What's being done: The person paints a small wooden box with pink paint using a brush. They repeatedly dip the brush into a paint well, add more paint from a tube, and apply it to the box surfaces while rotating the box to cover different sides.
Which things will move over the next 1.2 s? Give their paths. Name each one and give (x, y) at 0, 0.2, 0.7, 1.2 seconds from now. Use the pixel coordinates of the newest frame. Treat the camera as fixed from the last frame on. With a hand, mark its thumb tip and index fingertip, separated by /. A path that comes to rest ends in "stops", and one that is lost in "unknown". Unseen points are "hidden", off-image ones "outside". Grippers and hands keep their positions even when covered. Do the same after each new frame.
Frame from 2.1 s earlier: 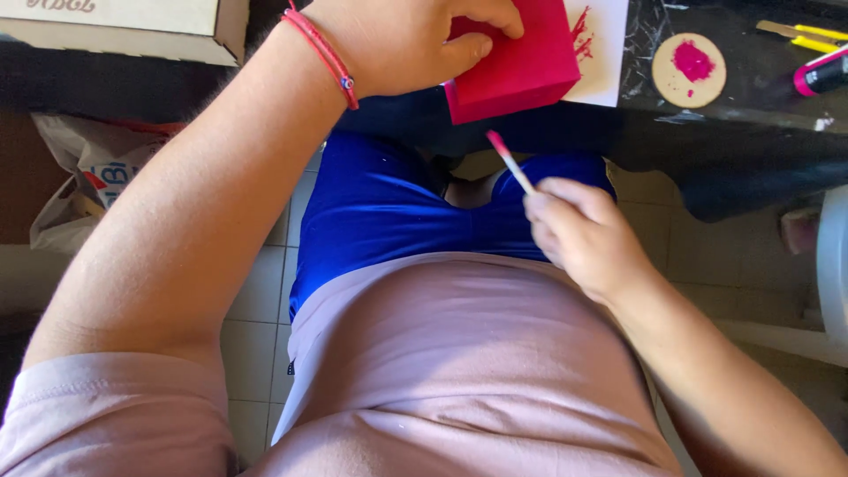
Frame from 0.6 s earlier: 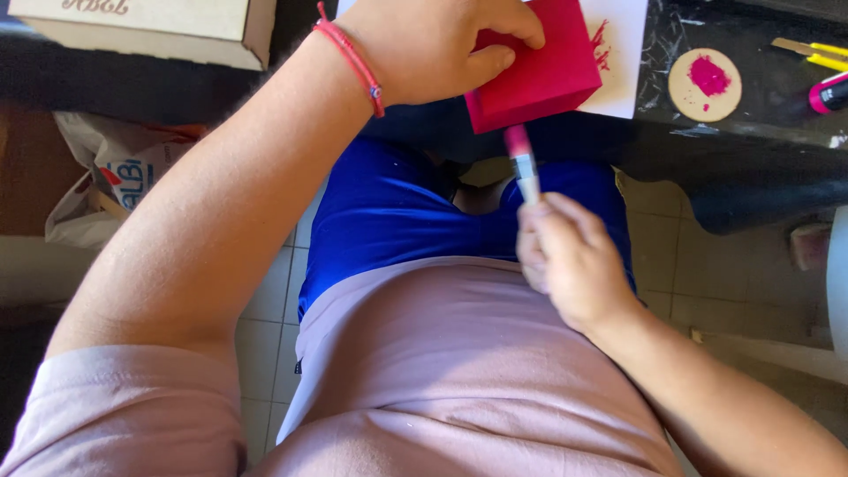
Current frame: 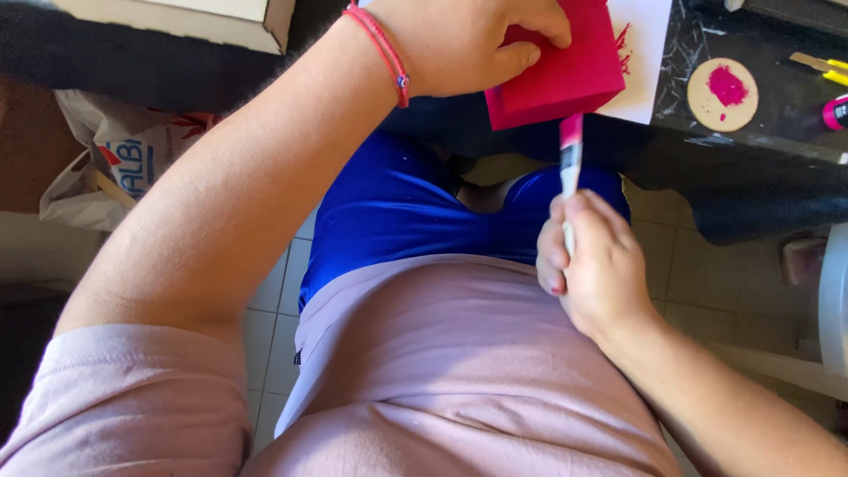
flat paintbrush with pale handle: (570, 179) (498, 180) (490, 178) (483, 184)
right hand: (573, 198)/(554, 218) (499, 191)/(493, 221) (496, 191)/(488, 223) (490, 201)/(486, 233)

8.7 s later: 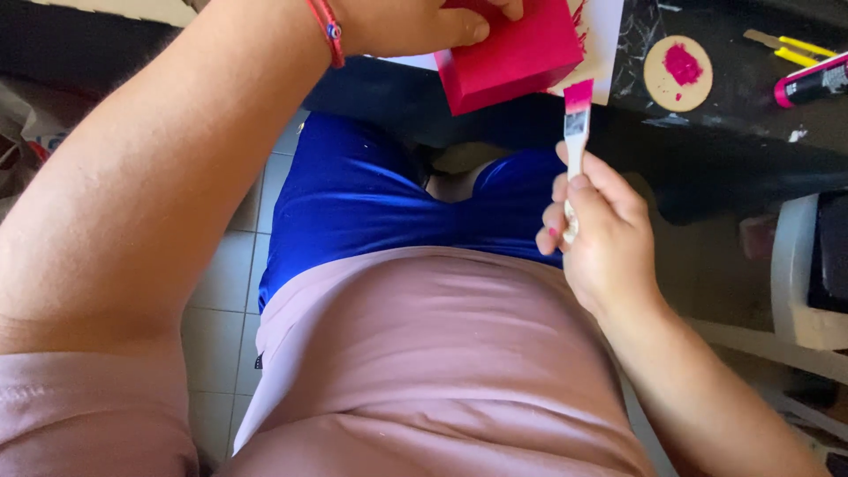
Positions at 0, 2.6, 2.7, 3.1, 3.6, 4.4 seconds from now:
flat paintbrush with pale handle: (575, 156) (489, 175) (551, 175) (468, 175) (476, 168) (586, 153)
right hand: (572, 176)/(560, 148) (498, 213)/(484, 176) (546, 204)/(535, 169) (475, 202)/(457, 162) (478, 209)/(461, 183) (591, 177)/(576, 149)

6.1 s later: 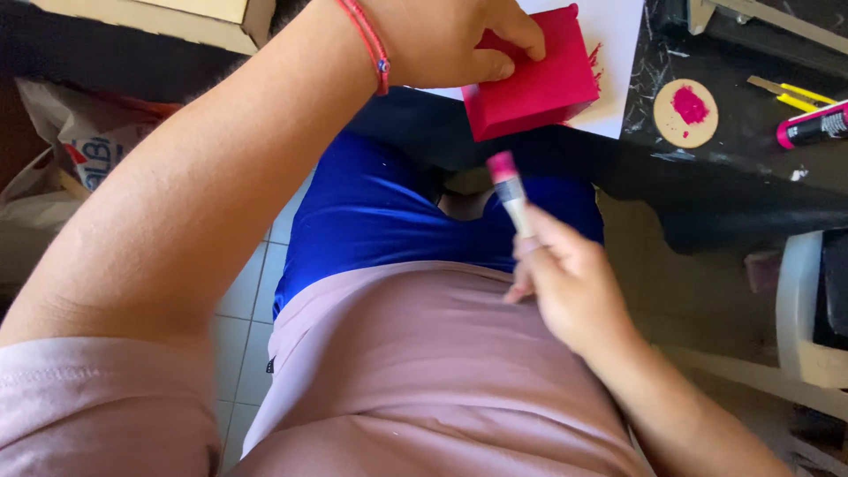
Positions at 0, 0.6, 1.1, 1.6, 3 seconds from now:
pink painted wooden box: (533, 76) (529, 75) (521, 81) (520, 71) (423, 121)
flat paintbrush with pale handle: (518, 212) (577, 200) (746, 190) (697, 225) (594, 300)
left hand: (506, 66)/(533, 53) (508, 64)/(535, 53) (505, 65)/(535, 57) (541, 20)/(558, 31) (384, 151)/(383, 159)
right hand: (525, 241)/(513, 200) (578, 231)/(558, 201) (737, 213)/(732, 180) (695, 249)/(667, 258) (606, 299)/(593, 310)

